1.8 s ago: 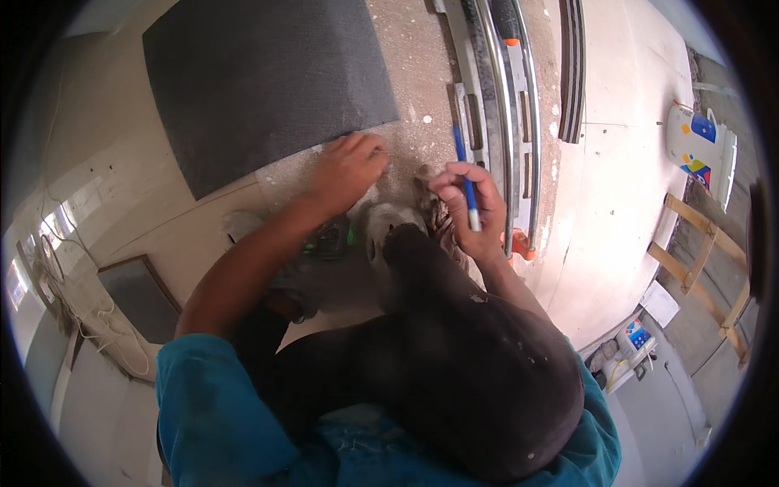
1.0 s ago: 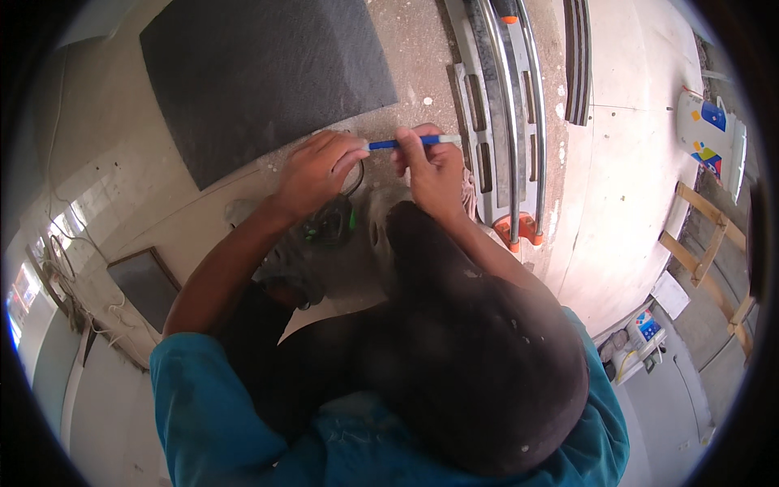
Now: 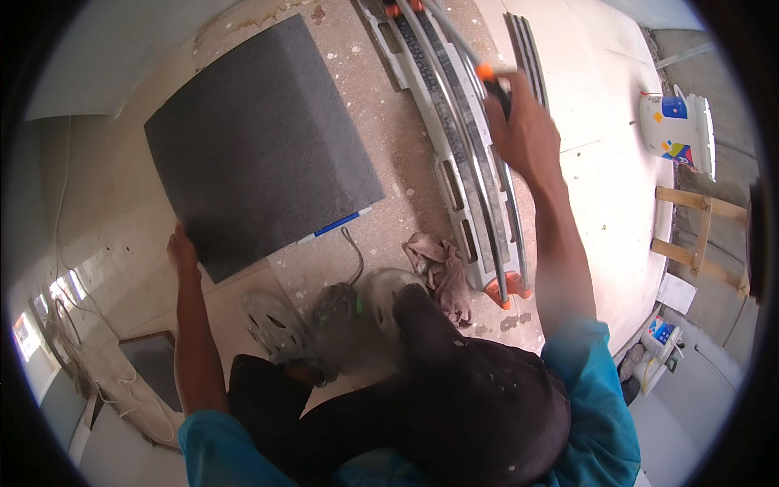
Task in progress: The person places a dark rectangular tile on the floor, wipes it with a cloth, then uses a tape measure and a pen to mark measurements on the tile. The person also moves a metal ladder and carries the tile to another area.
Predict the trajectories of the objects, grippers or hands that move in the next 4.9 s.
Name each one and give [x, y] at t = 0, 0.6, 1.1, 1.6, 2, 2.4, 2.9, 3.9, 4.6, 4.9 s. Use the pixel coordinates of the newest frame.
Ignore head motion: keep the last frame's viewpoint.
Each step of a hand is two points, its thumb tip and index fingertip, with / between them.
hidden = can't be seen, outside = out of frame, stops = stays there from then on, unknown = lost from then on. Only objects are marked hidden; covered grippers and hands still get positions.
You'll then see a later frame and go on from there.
dark gray tile: [258, 146] [258, 157] [261, 163] [254, 158] [255, 150] [308, 116] [333, 110] [347, 103] [386, 108] [390, 105]
tile cutter's orange sliding handle: [484, 73] [519, 329] stops
left hand: [177, 223]/[183, 234] [171, 220]/[177, 227] [174, 217]/[181, 225] [166, 214]/[178, 216] [149, 214]/[161, 217] [177, 181]/[190, 187] [207, 144]/[211, 157] [240, 147]/[248, 161] [244, 141]/[238, 162] [244, 142]/[240, 161]
right hand: [492, 105]/[500, 83] [520, 340]/[527, 330] [383, 241]/[363, 222] [372, 202]/[383, 174] [382, 180]/[379, 173] [446, 173]/[438, 162] [456, 177]/[456, 169] [540, 174]/[538, 164] [481, 163]/[479, 155] [483, 165]/[482, 158]

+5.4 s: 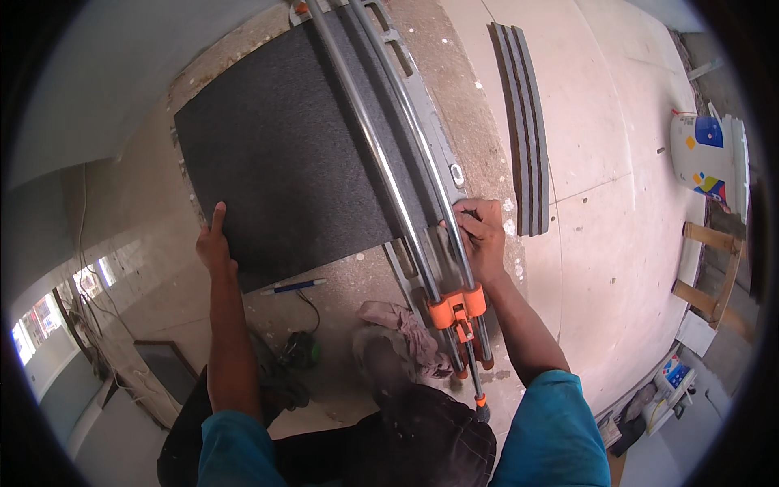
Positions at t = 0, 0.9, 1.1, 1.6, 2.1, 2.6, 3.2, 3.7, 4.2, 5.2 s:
dark gray tile: [296, 156] [294, 161] [296, 174] [298, 176] [296, 155] [295, 154] [296, 155] [299, 166] [300, 159] [293, 153]
left hand: [221, 203]/[223, 218] [220, 203]/[220, 221] [223, 205]/[220, 218] [226, 205]/[214, 221] [229, 207]/[216, 219] [228, 208]/[211, 224] [227, 207]/[218, 220] [228, 205]/[221, 217] [248, 213]/[221, 216] [250, 209]/[199, 210]
right hand: [452, 223]/[449, 217] [455, 224]/[451, 215] [448, 222]/[447, 214] [452, 221]/[448, 214] [456, 224]/[450, 215] [454, 223]/[448, 216] [456, 225]/[450, 216] [453, 222]/[448, 216] [454, 223]/[450, 216] [501, 354]/[510, 339]

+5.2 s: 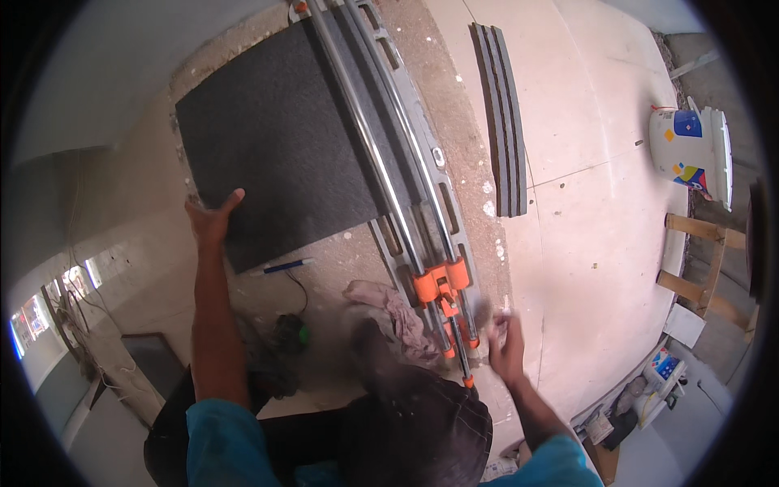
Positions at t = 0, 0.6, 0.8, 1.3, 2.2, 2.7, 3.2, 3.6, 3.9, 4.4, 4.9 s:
dark gray tile: [286, 140] [285, 161] [287, 162] [296, 175] [293, 166] [291, 160] [298, 162] [289, 147] [287, 148] stops
tile cutter's orange sliding handle: [469, 381] [473, 388] [476, 363] [475, 339] [471, 339] [463, 330] [406, 153] [380, 96] [377, 78] [364, 53] [366, 58]
right hand: [486, 333]/[495, 319] [468, 395]/[474, 386] [470, 375]/[478, 365] [472, 354]/[480, 344] [467, 352]/[474, 345] [467, 352]/[470, 326] [421, 169]/[418, 141] [395, 108]/[391, 87] [387, 86]/[384, 66] [367, 57]/[368, 40] [375, 65]/[373, 46]

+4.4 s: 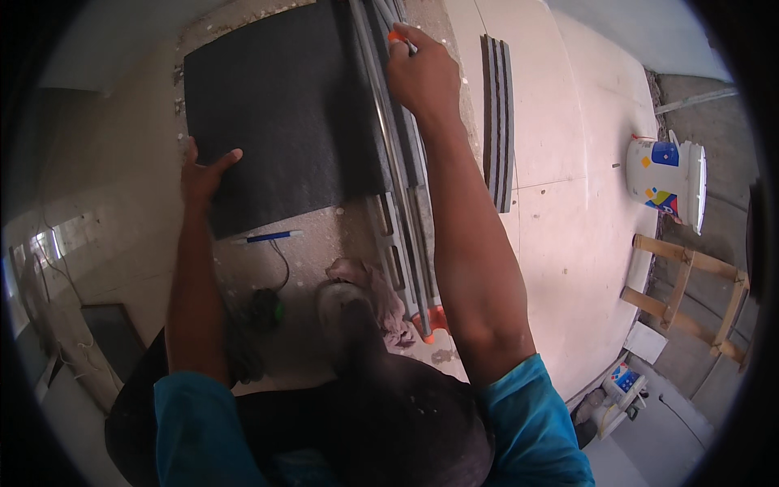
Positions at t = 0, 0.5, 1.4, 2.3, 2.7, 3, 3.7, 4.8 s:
dark gray tile: [286, 116] [287, 115] [284, 114] [269, 146] [258, 148] [255, 150] [248, 152] [233, 146]
tile cutter's orange sliding handle: [397, 38] [397, 42] [394, 56] [392, 55] [394, 65] stops
narrow dark tile strip: hidden hidden hidden [433, 174] [425, 137] [435, 117] [506, 123] hidden
left hand: [237, 155]/[191, 140] [241, 154]/[193, 140] [243, 153]/[194, 138] [166, 187]/[182, 194] [159, 203]/[176, 213] [160, 204]/[173, 216] [159, 205]/[172, 216] [135, 204]/[152, 212]
right hand: [399, 41]/[399, 28] [402, 51]/[402, 34] [393, 62]/[403, 82] [415, 77]/[412, 73] [410, 196]/[442, 153] [441, 171]/[457, 146] [498, 202]/[511, 197] [329, 196]/[329, 191]

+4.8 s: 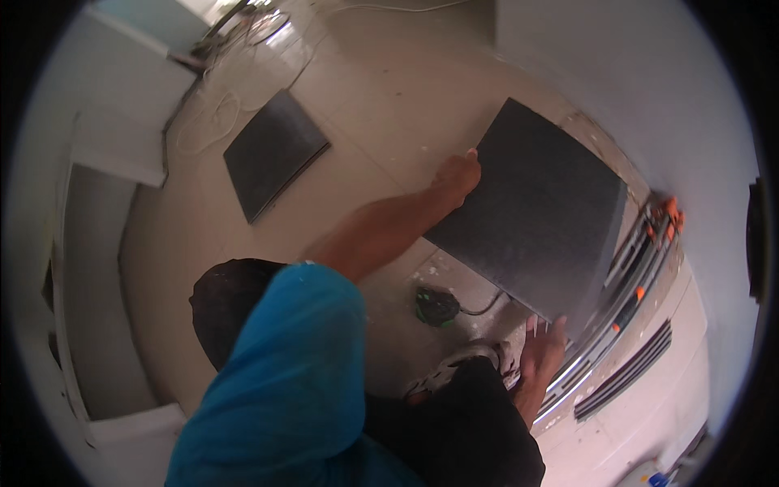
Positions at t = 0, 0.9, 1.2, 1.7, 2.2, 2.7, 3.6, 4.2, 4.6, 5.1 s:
blue and white pen: [505, 284] [505, 284] [505, 284] [505, 284] [505, 284] [505, 284] [505, 284] [505, 284] [496, 277] [562, 201]
dark gray tile: [536, 213] [294, 173] [294, 166] [293, 167] [290, 166] [288, 167] [281, 165] [272, 153] stops
left hand: [470, 148]/[457, 163] [235, 199]/[243, 204] [236, 195]/[245, 199] [237, 194]/[241, 197] [239, 195]/[242, 201] [238, 197]/[242, 202] [239, 200]/[237, 203] [234, 197]/[233, 199] [231, 190]/[231, 195] [233, 208]/[238, 213]
right hand: [567, 313]/[561, 309] [316, 175]/[336, 183] [316, 163]/[331, 168] [318, 161]/[329, 162] [318, 162]/[330, 161] [338, 154]/[347, 148] [335, 151]/[336, 147] [445, 199]/[453, 182] [488, 275]/[506, 266] [534, 224]/[554, 214]

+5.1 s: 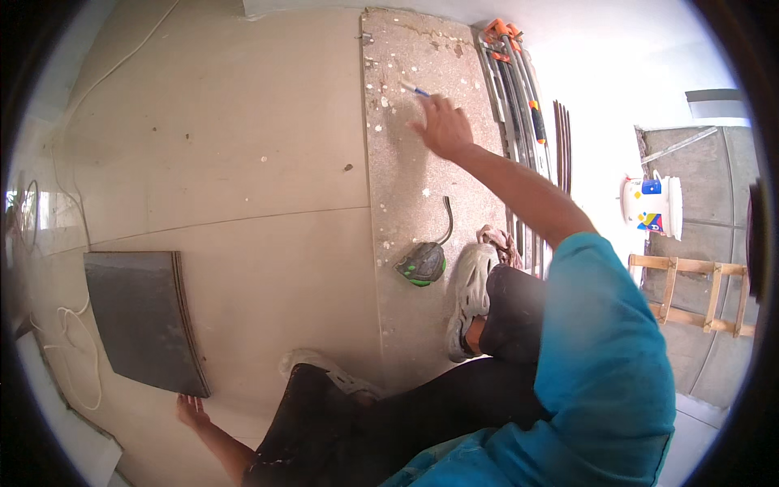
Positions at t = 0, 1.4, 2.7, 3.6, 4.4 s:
dark gray tile: [136, 319] [152, 314] [140, 330] [101, 351] [67, 351]
stack of dark gray tiles: [186, 323] [186, 323] [188, 349] [134, 384] [84, 385]
left hand: [174, 395]/[179, 393] [197, 380]/[207, 381] [185, 413]/[210, 412] [146, 428]/[182, 432] [107, 422]/[139, 434]
right hand: [412, 129]/[419, 107] [181, 252]/[176, 218] [145, 276]/[171, 255] [93, 289]/[119, 282] [56, 282]/[80, 253]

